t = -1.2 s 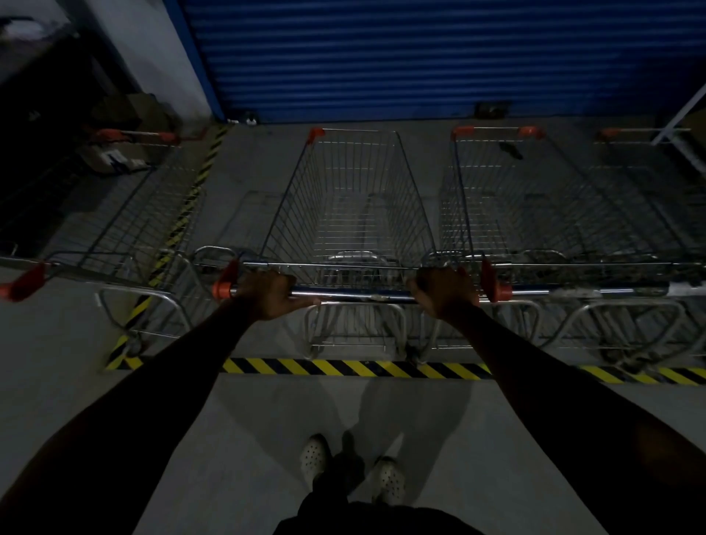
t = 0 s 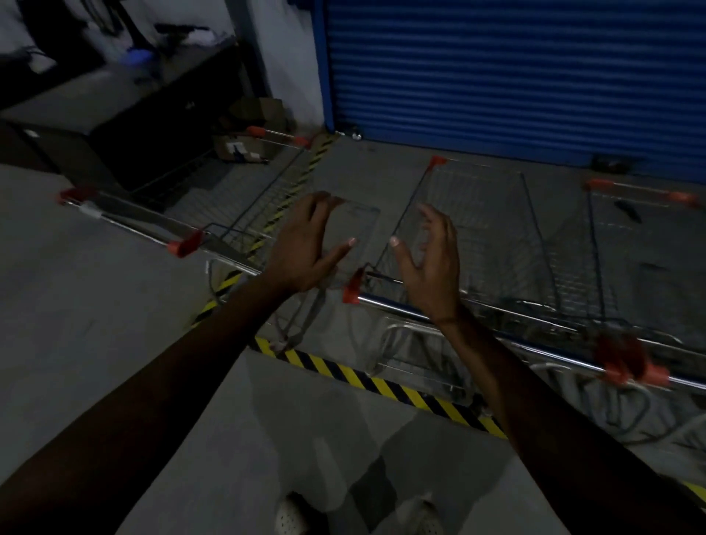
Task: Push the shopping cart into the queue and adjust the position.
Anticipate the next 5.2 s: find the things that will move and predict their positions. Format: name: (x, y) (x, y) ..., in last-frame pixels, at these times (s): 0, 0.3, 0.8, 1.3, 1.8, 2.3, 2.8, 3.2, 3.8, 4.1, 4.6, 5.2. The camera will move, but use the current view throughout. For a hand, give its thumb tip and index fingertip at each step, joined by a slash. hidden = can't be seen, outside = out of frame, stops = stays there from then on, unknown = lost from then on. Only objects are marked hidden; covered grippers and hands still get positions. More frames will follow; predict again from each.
wire shopping cart with red corners: (226, 215) (226, 215) (226, 215) (226, 215) (235, 209) (241, 207) (256, 200) (291, 193) (333, 183) (336, 183) (336, 187) (339, 207)
left hand: (353, 236)/(338, 204) (205, 203)/(196, 176) (64, 166)/(56, 151) (98, 178)/(89, 167) (110, 215)/(115, 194) (113, 214)/(126, 197) (145, 192)/(131, 199) (191, 183)/(191, 195) (259, 173)/(247, 182) (264, 174)/(255, 188) (265, 188)/(241, 197) (254, 218)/(229, 220)
right hand: (394, 237)/(417, 210) (250, 208)/(276, 174) (93, 174)/(119, 141) (88, 171)/(111, 149) (107, 224)/(120, 197) (128, 229)/(141, 223) (159, 214)/(178, 221) (218, 207)/(244, 213) (285, 188)/(307, 201) (300, 187)/(328, 206) (302, 196)/(331, 217) (289, 222)/(316, 247)

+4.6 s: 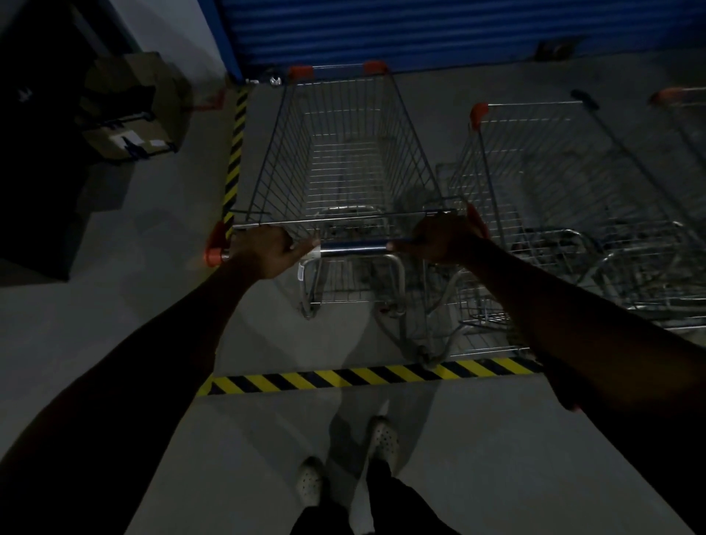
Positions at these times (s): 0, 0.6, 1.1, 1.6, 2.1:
wire shopping cart with red corners: (344, 180) (365, 217) (360, 247) (364, 267) (363, 275)
left hand: (318, 245)/(272, 266) (336, 309)/(285, 318) (336, 362)/(280, 371) (342, 396)/(283, 407) (347, 407)/(286, 423)
right hand: (388, 245)/(430, 256) (409, 302)/(455, 322) (412, 354)/(461, 367) (424, 388)/(478, 408) (431, 409)/(482, 415)

